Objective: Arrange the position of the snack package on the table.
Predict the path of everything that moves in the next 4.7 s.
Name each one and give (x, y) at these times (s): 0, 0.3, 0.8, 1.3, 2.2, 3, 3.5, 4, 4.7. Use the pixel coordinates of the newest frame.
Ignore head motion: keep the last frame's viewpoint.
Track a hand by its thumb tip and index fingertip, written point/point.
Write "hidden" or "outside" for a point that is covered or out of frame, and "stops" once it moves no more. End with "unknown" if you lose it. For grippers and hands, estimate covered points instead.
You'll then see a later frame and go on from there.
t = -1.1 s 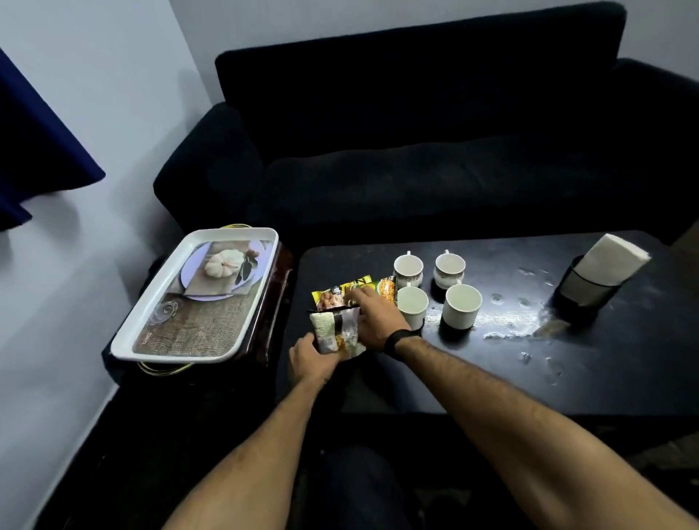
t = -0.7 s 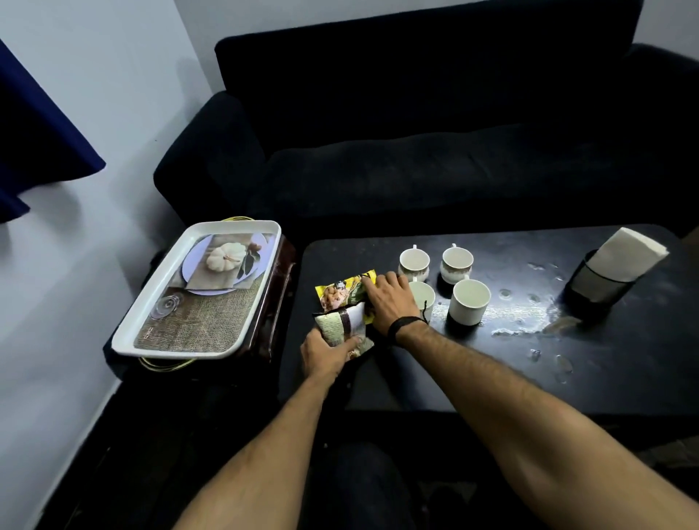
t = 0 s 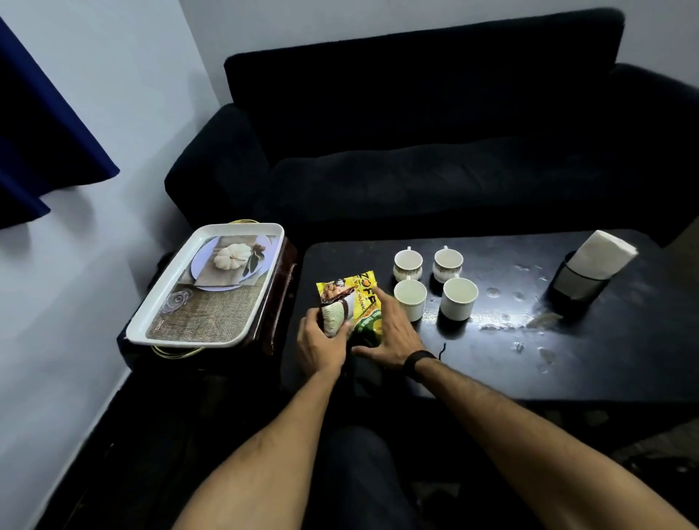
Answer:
yellow ZOFF soya chunks packet: (351, 297) (351, 297) (353, 294) (345, 280) (358, 270) stops
orange and dark red snack packet: (336, 315) (367, 323) (364, 347) (352, 343) (352, 343) (351, 339) (340, 325) (332, 322) (328, 316)
green and orange snack packet: (369, 328) (385, 334) (383, 317) (384, 318) (380, 316) (383, 317) (378, 318) (372, 314) (371, 315)
left hand: (351, 323)/(328, 318) (384, 330)/(370, 314) (362, 309)/(350, 289) (358, 284)/(331, 274) (350, 284)/(350, 264) (360, 332)/(338, 320) (328, 337)/(336, 303) (344, 334)/(329, 309) (333, 327)/(322, 305)
right hand: (353, 348)/(374, 288) (379, 348)/(373, 307) (386, 351)/(369, 313) (382, 368)/(367, 336) (379, 357)/(362, 326) (377, 350)/(366, 316) (365, 357)/(374, 322) (368, 344)/(370, 310) (375, 345)/(370, 315)

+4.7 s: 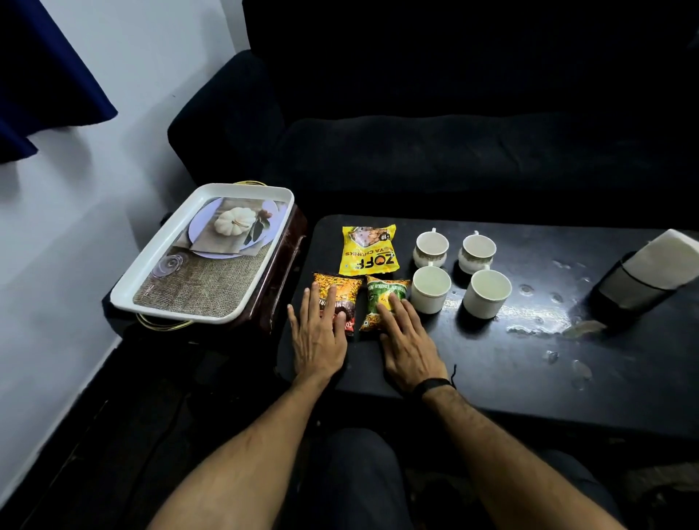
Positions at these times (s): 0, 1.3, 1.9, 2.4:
left hand: (339, 312)/(330, 286) (366, 265)/(365, 244) (349, 318)/(329, 287) (356, 323)/(328, 287)

